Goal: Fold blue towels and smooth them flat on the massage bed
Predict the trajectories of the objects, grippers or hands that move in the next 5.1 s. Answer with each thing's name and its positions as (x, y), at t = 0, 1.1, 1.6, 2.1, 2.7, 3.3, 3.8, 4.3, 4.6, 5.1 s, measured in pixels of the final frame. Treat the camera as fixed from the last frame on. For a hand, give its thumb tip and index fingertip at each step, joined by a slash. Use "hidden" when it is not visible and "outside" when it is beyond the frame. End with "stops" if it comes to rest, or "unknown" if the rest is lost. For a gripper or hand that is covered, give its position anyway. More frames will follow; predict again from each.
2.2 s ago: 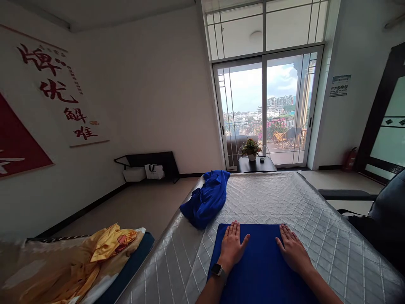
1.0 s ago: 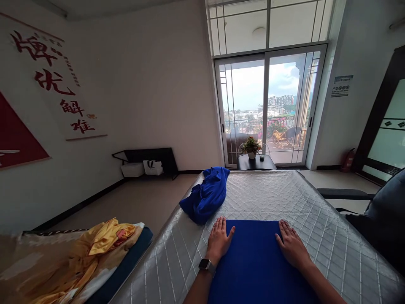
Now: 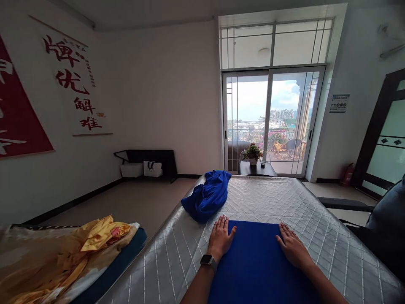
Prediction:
left hand: (235, 227)/(229, 217) (234, 226)/(227, 218) (235, 227)/(228, 217) (254, 227)/(245, 216) (290, 244)/(278, 230) (283, 242)/(270, 229) (266, 239)/(252, 226) (238, 232)/(225, 222) stops

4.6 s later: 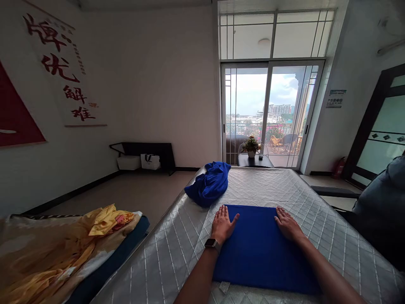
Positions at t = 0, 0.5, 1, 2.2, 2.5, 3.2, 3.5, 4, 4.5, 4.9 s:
left hand: (238, 213)/(225, 206) (237, 213)/(225, 206) (236, 213)/(226, 205) (282, 230)/(272, 219) (279, 230)/(268, 219) (257, 229)/(247, 217) (244, 227)/(234, 216) (234, 226)/(226, 215) stops
right hand: (275, 217)/(277, 208) (276, 216)/(277, 206) (277, 228)/(279, 217) (279, 231)/(279, 219) unknown

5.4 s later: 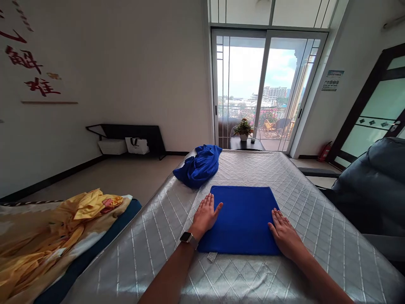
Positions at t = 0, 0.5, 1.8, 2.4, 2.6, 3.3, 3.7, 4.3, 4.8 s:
left hand: (222, 204)/(213, 195) (287, 235)/(278, 215) (267, 233)/(256, 213) (239, 232)/(230, 214) (232, 230)/(221, 214) (224, 230)/(213, 213) (224, 230)/(214, 213) (225, 229)/(212, 214) (271, 216)/(261, 202)
right hand: (269, 225)/(272, 212) (272, 228)/(270, 214) (270, 226)/(271, 213) (271, 228)/(270, 215) (271, 228)/(270, 215) (272, 228)/(272, 214) (270, 218)/(270, 206) (266, 210)/(268, 200) (267, 213)/(266, 203)

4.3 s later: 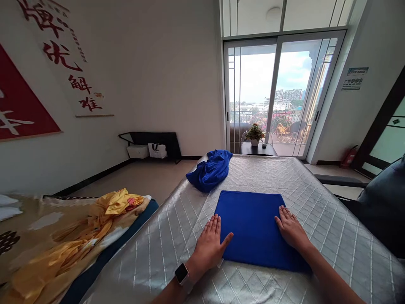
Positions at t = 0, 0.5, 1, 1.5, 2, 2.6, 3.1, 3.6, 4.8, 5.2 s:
left hand: (232, 235)/(220, 218) (281, 225)/(271, 209) (263, 216)/(253, 205) (235, 210)/(226, 200) (234, 210)/(224, 200) (234, 210)/(225, 200) (234, 209)/(225, 200) (234, 210)/(224, 200) (271, 204)/(265, 196) (234, 195)/(227, 189)
right hand: (277, 219)/(280, 208) (278, 222)/(277, 211) (277, 220)/(279, 209) (277, 220)/(278, 209) (278, 220)/(279, 209) (278, 221)/(279, 209) (276, 206)/(276, 197) (273, 204)/(274, 196) stops

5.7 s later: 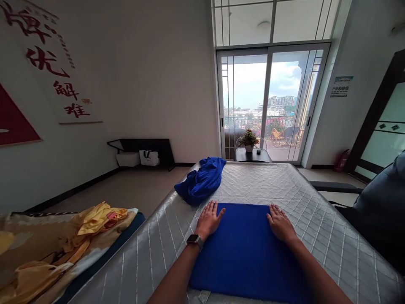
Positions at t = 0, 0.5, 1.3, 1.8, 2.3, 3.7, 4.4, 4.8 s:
left hand: (224, 210)/(216, 202) (224, 210)/(216, 201) (269, 219)/(264, 209) (230, 211)/(222, 203) (230, 211)/(223, 203) (229, 211)/(223, 203) (224, 210)/(218, 203) (224, 210)/(219, 203)

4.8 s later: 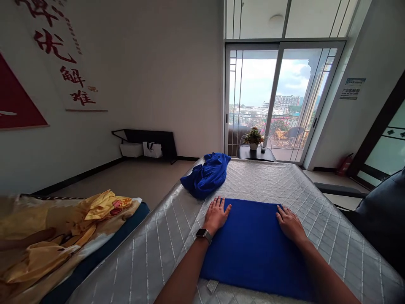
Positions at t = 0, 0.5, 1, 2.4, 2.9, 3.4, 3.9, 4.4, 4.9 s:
left hand: (230, 205)/(224, 198) (230, 205)/(224, 197) (228, 205)/(221, 197) (233, 208)/(226, 198) (233, 209)/(226, 199) (233, 208)/(226, 198) (233, 209)/(226, 199) (233, 208)/(226, 199) (242, 206)/(234, 197)

